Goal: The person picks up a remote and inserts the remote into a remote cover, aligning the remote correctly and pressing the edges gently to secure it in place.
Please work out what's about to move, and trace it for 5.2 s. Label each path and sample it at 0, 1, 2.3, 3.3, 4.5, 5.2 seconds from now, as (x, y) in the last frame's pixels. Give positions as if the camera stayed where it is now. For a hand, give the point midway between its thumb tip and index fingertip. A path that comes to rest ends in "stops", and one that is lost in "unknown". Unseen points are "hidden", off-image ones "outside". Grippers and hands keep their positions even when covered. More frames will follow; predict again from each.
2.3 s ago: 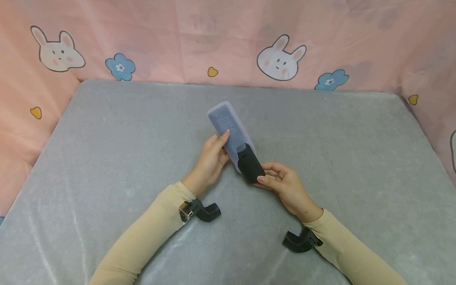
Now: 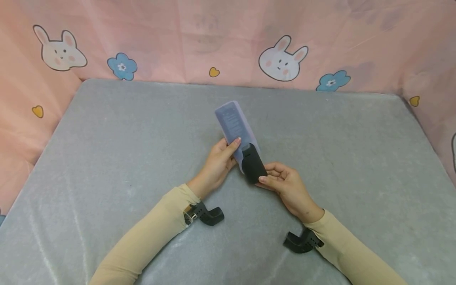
right hand: (265, 175) (271, 162) (264, 151) (263, 154) stops

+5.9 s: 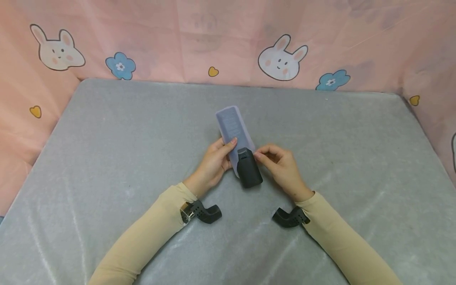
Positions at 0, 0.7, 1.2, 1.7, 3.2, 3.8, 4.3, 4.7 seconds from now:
black remote control: (240, 148) (242, 150) (241, 149) (240, 149) (237, 143) (232, 139) (235, 136) (235, 135)
translucent lavender remote cover: (237, 142) (239, 143) (238, 143) (238, 143) (233, 137) (228, 134) (231, 130) (232, 130)
left hand: (245, 139) (247, 141) (246, 140) (245, 140) (239, 135) (234, 132) (238, 131) (240, 133)
right hand: (261, 156) (263, 157) (260, 156) (261, 159) (262, 158) (256, 160) stops

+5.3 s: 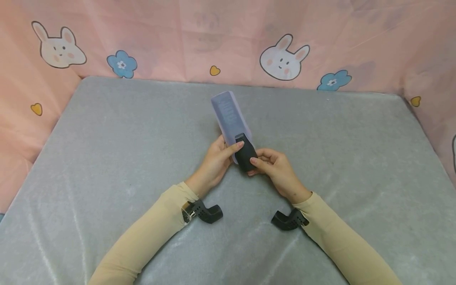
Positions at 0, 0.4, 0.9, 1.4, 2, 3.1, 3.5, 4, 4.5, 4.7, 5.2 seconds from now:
black remote control: (236, 133) (236, 133) (236, 133) (235, 133) (234, 134) (237, 132) (235, 134) (235, 134) (237, 137) (237, 138) (240, 144)
left hand: (248, 137) (247, 138) (244, 140) (243, 142) (242, 143) (247, 140) (247, 138) (246, 139) (247, 140) (248, 141) (247, 148)
right hand: (255, 158) (255, 158) (256, 158) (255, 158) (255, 159) (256, 157) (256, 158) (261, 155) stops

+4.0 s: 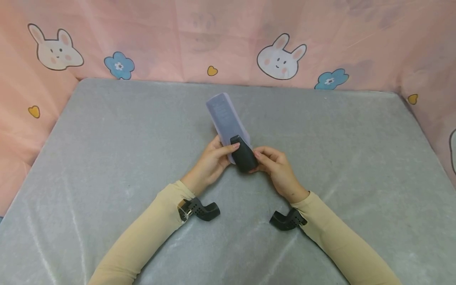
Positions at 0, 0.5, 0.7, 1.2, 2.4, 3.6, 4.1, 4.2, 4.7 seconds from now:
black remote control: (233, 135) (234, 137) (235, 138) (237, 144) (239, 150) (230, 141) (222, 133) (222, 131) (225, 129)
translucent lavender remote cover: (229, 129) (231, 132) (232, 133) (234, 136) (237, 141) (230, 136) (221, 128) stops
left hand: (244, 138) (245, 140) (246, 141) (245, 148) (246, 147) (237, 138) (232, 127) (234, 129) (239, 135)
right hand: (258, 155) (260, 153) (261, 154) (261, 156) (258, 160) (259, 168) (254, 165) (255, 164) (258, 161)

